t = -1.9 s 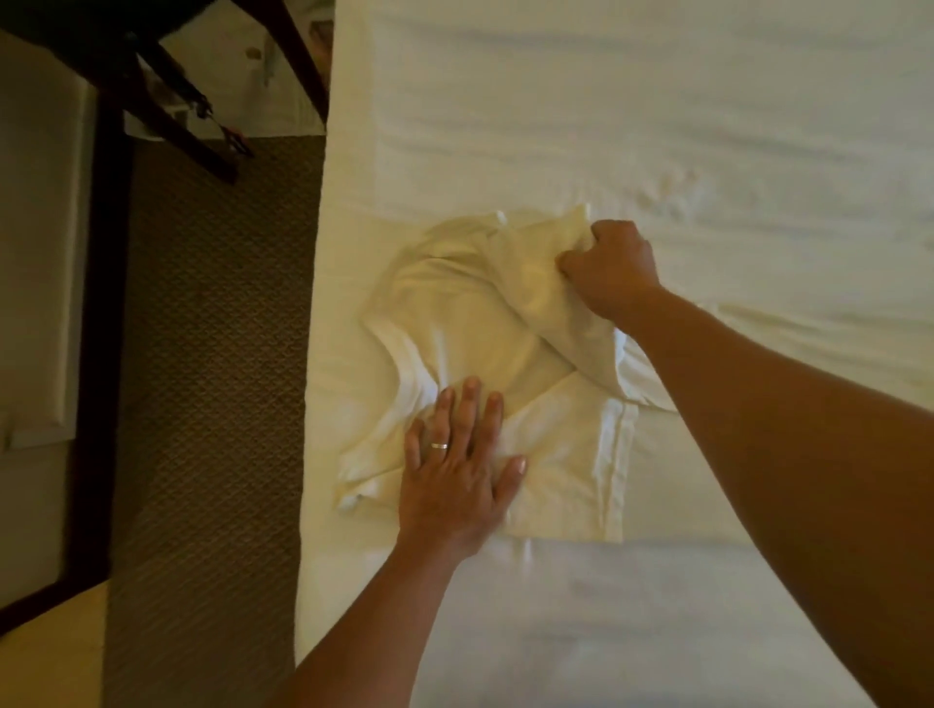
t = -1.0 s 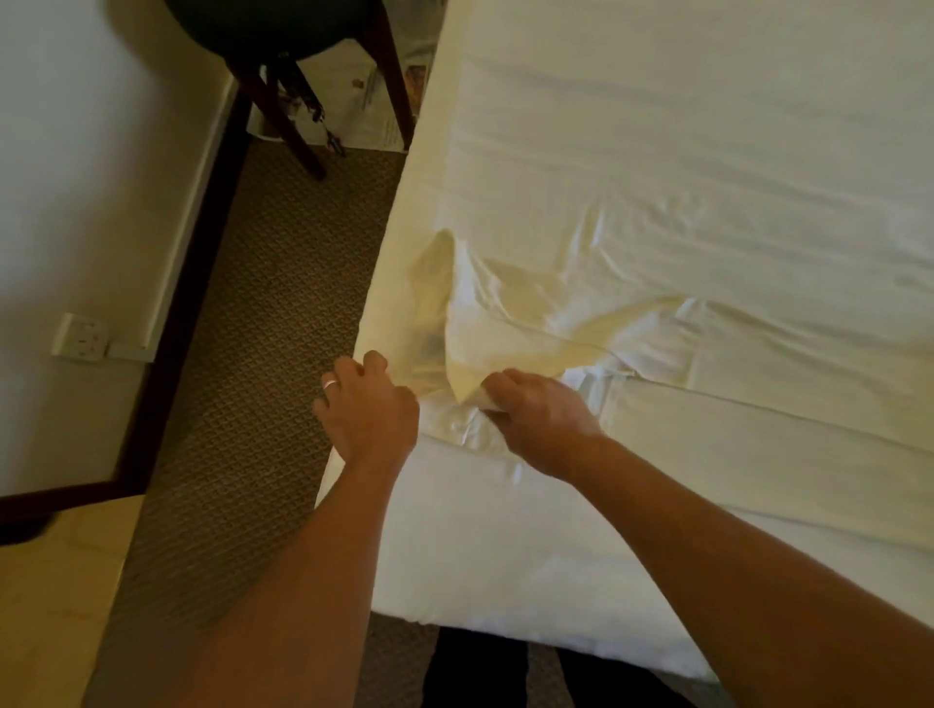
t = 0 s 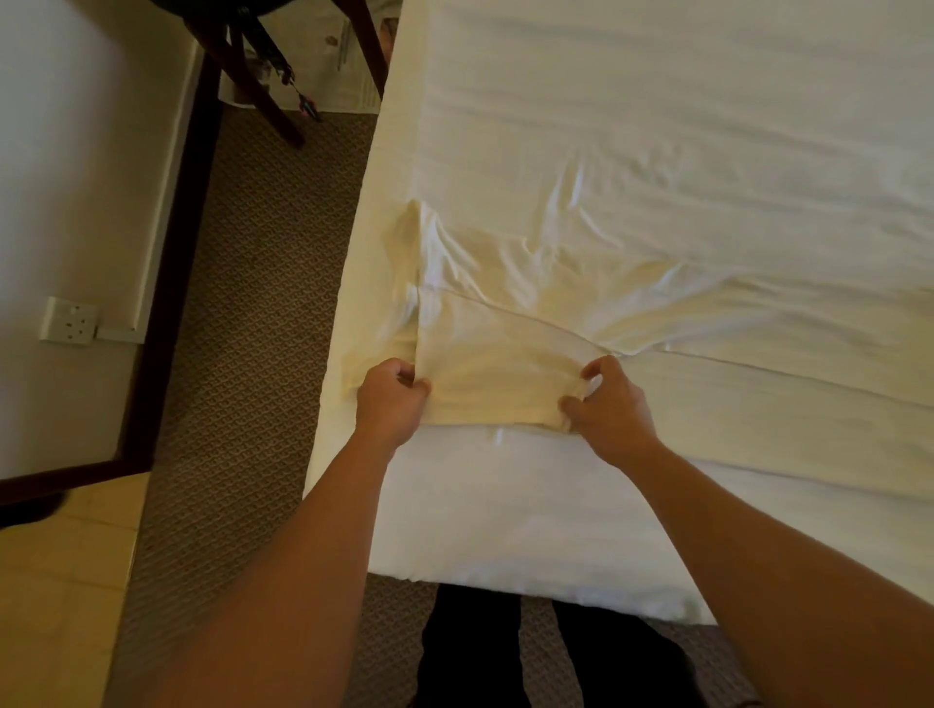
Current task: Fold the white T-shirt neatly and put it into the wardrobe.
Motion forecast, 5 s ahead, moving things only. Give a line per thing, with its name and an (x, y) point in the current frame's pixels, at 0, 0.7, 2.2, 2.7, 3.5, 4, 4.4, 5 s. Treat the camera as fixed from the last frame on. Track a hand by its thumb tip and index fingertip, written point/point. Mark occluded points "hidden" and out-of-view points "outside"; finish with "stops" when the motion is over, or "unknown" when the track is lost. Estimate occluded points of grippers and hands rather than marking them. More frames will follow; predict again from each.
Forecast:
white T-shirt with football player print: (613, 350) (553, 334) (594, 338) (606, 340) (605, 332) (651, 342) (595, 345) (645, 349)
left hand: (427, 376)/(423, 378) (442, 217)/(418, 202) (439, 303)/(440, 269) (459, 259)/(448, 258) (458, 208)/(454, 215) (509, 269)/(491, 232) (533, 296)/(520, 249) (836, 433)/(843, 407)
right hand: (567, 396)/(584, 378) (506, 231)/(516, 230) (420, 374)/(456, 362) (560, 294)/(555, 295) (612, 269)/(619, 281) (546, 299)/(569, 263) (603, 311)/(605, 281) outside

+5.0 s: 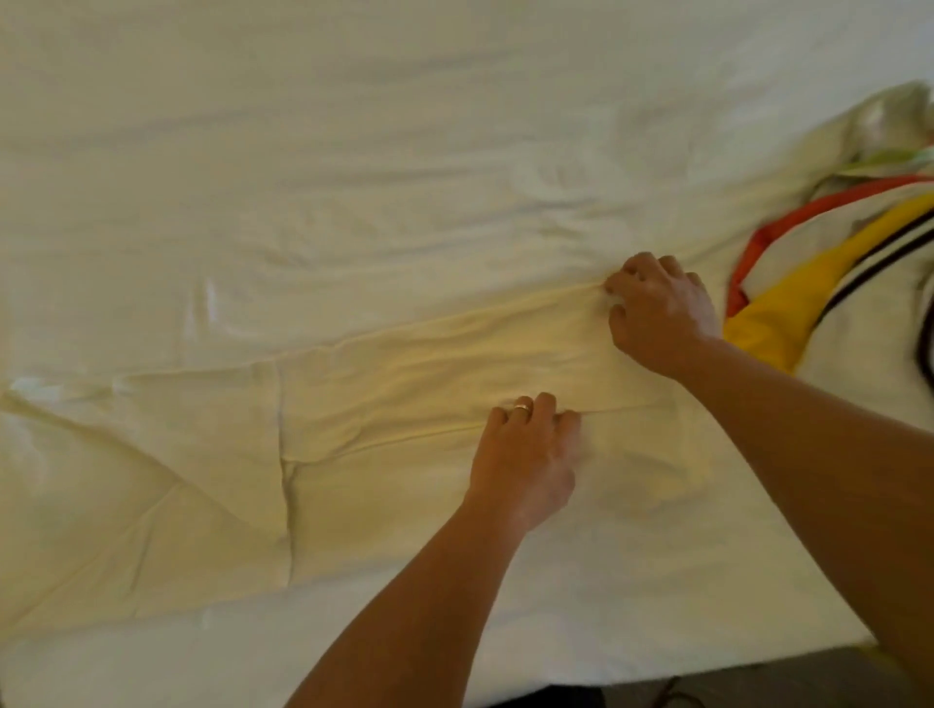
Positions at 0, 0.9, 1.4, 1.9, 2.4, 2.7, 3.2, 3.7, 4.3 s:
white T-shirt with football player print: (328, 460) (317, 471) (172, 506) (61, 534) (99, 512) (143, 511) (134, 517) (146, 511) (187, 486)
left hand: (550, 471)/(551, 439) (586, 483)/(576, 466) (194, 595)/(143, 634) outside outside (29, 501)/(33, 516) (48, 590)/(24, 627) (72, 491)/(68, 464) (2, 410)/(16, 407)
right hand: (625, 307)/(615, 292) (568, 305)/(580, 299) (219, 360)/(228, 357) (19, 388)/(44, 386) (56, 359)/(72, 381) (90, 407)/(100, 397) (39, 443)/(24, 409) (154, 461)/(178, 420) (215, 427)/(241, 369)

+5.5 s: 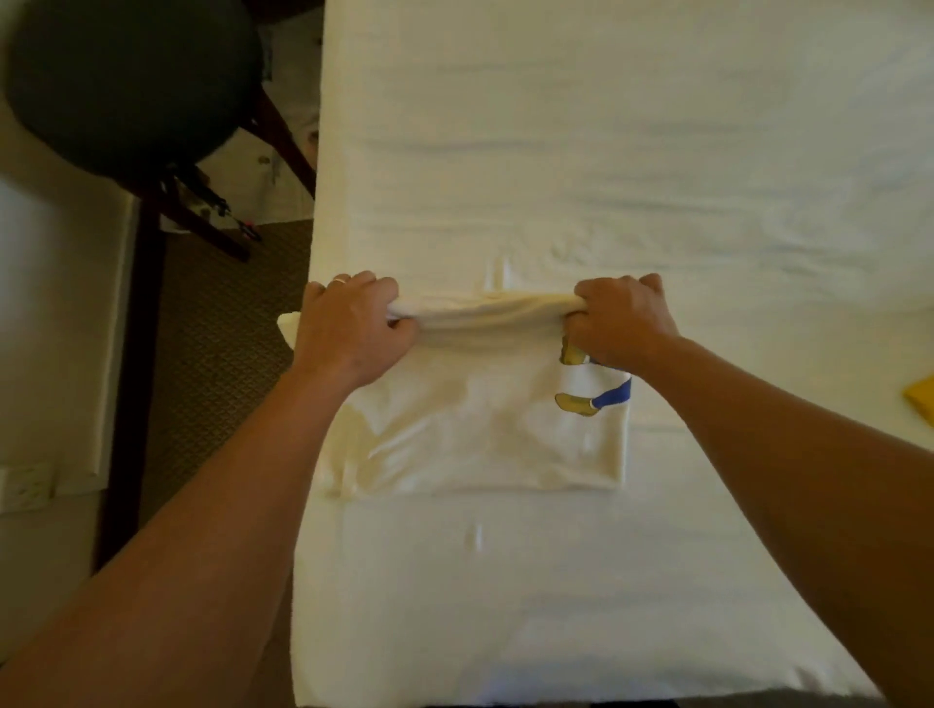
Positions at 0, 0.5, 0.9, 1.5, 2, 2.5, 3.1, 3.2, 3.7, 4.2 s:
white T-shirt with football player print: (482, 387) (521, 365) (520, 448) (518, 447) (526, 443) (527, 458) outside hidden hidden hidden
left hand: (410, 314)/(385, 319) (424, 451)/(431, 443) (467, 585)/(464, 560) (491, 392)/(451, 358) (448, 445)/(424, 449) (417, 472)/(393, 443) unknown
right hand: (586, 314)/(589, 324) (653, 394)/(653, 381) (638, 525)/(638, 517) (575, 392)/(584, 358) (620, 425)/(626, 420) (661, 402)/(657, 390) (757, 620)/(694, 534) outside/(571, 679) unknown

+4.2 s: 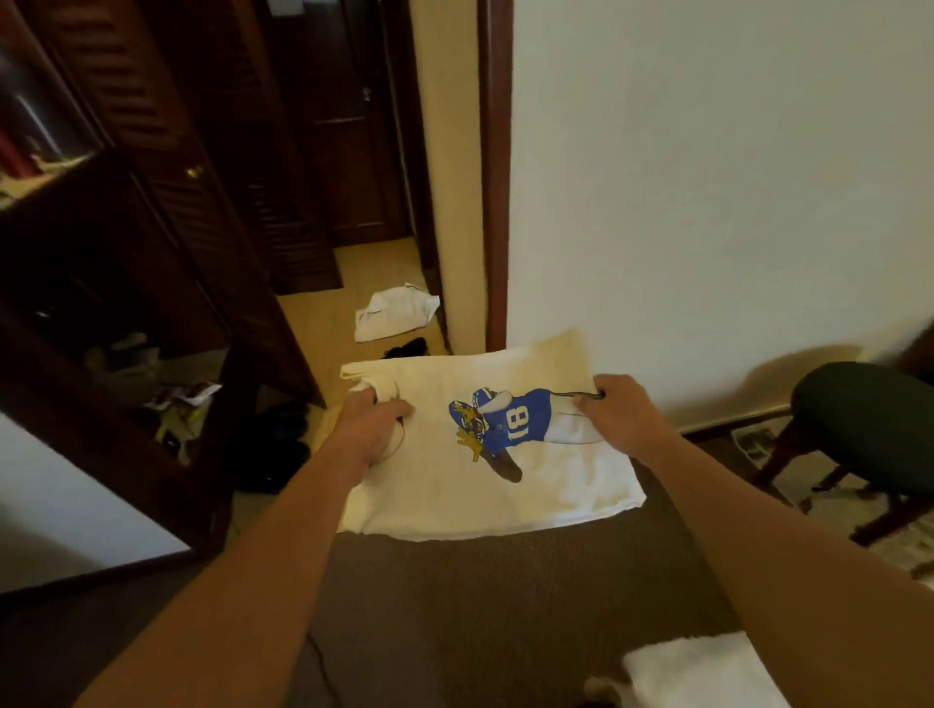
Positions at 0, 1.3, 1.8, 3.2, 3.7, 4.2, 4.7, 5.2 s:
white T-shirt with football player print: (493, 438) (330, 252) (316, 218) (269, 164) (230, 161) (195, 163) (166, 188) (177, 254)
left hand: (411, 405)/(403, 395) (282, 256)/(282, 252) (284, 220)/(286, 219) (243, 178)/(237, 180) (201, 174)/(195, 178) (169, 171)/(160, 177) (140, 199)/(133, 204) (153, 263)/(151, 262)
right hand: (586, 399)/(598, 415) (380, 241)/(380, 245) (365, 215)/(366, 220) (288, 162)/(289, 166) (246, 161)/(248, 165) (201, 159)/(203, 165) (164, 180)/(164, 184) (167, 241)/(168, 244)

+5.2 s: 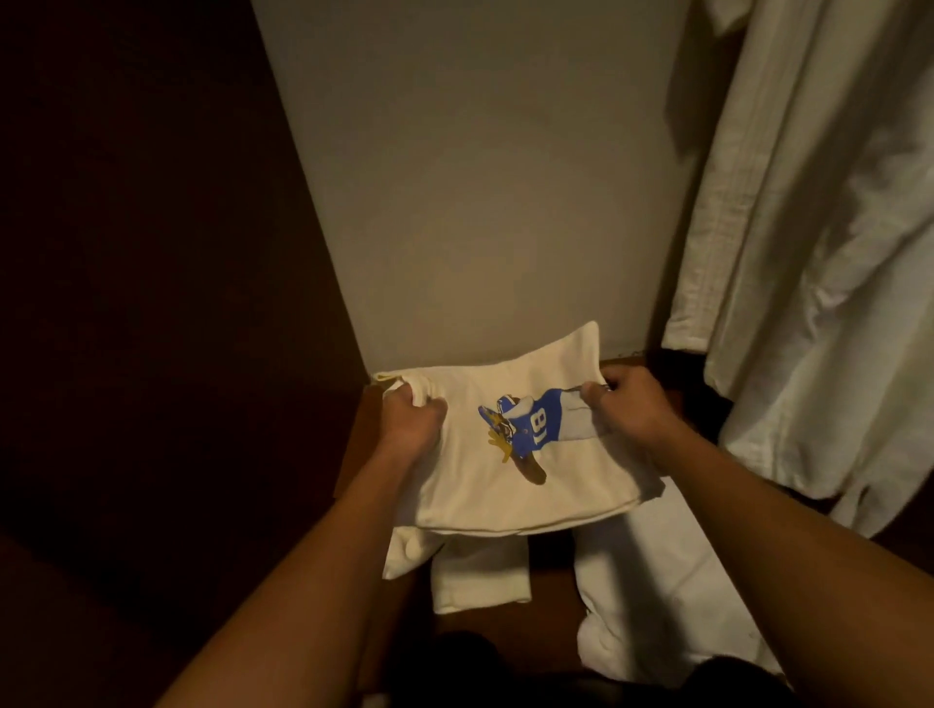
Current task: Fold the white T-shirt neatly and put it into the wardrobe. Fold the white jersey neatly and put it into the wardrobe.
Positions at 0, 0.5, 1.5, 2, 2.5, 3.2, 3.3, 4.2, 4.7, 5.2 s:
white T-shirt with football player print: (518, 441) (502, 466) (469, 438) (464, 436) (458, 422) stops
left hand: (439, 404)/(439, 399) (421, 429)/(417, 425) (411, 438)/(397, 418) (450, 468)/(430, 444) (446, 451)/(428, 429) (461, 455)/(452, 435) (469, 443)/(463, 429) (236, 98)/(218, 162) unknown
right hand: (586, 383)/(579, 391) (567, 419)/(565, 417) (521, 436)/(527, 420) (495, 454)/(506, 429) (490, 440)/(501, 415) (515, 442)/(525, 422) (521, 433)/(529, 413) (346, 64)/(388, 142) unknown

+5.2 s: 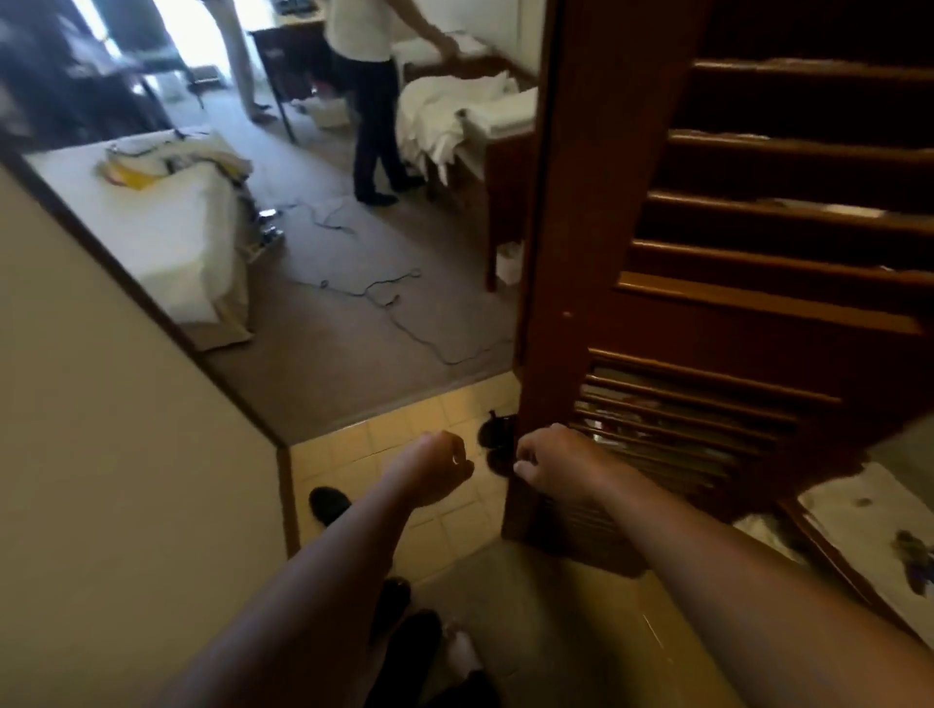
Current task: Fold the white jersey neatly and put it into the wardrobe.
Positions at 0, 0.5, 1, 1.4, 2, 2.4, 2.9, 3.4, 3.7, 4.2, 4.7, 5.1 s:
white jersey with navy trim: (182, 152) (182, 152) (182, 152) (182, 152) (182, 152) (182, 152) (182, 152) (182, 152) (182, 152) (167, 156) (164, 164) (111, 131)
left hand: (470, 462)/(465, 461) (319, 369)/(315, 373) (268, 282)/(268, 289) (243, 236)/(243, 244) (190, 170)/(188, 177) (173, 140)/(172, 143) (147, 128)/(146, 137) (109, 105)/(108, 113) (99, 105)/(98, 114) (98, 137)/(98, 145) (97, 143)/(98, 150) (61, 115)/(55, 123)
right hand: (515, 465)/(516, 468) (340, 358)/(350, 362) (305, 267)/(310, 273) (281, 219)/(288, 225) (220, 156)/(225, 161) (209, 132)/(214, 136) (174, 116)/(180, 121) (130, 103)/(137, 109) (120, 106)/(127, 111) (125, 138)/(125, 141) (124, 131)/(125, 136) (51, 103)/(54, 96)

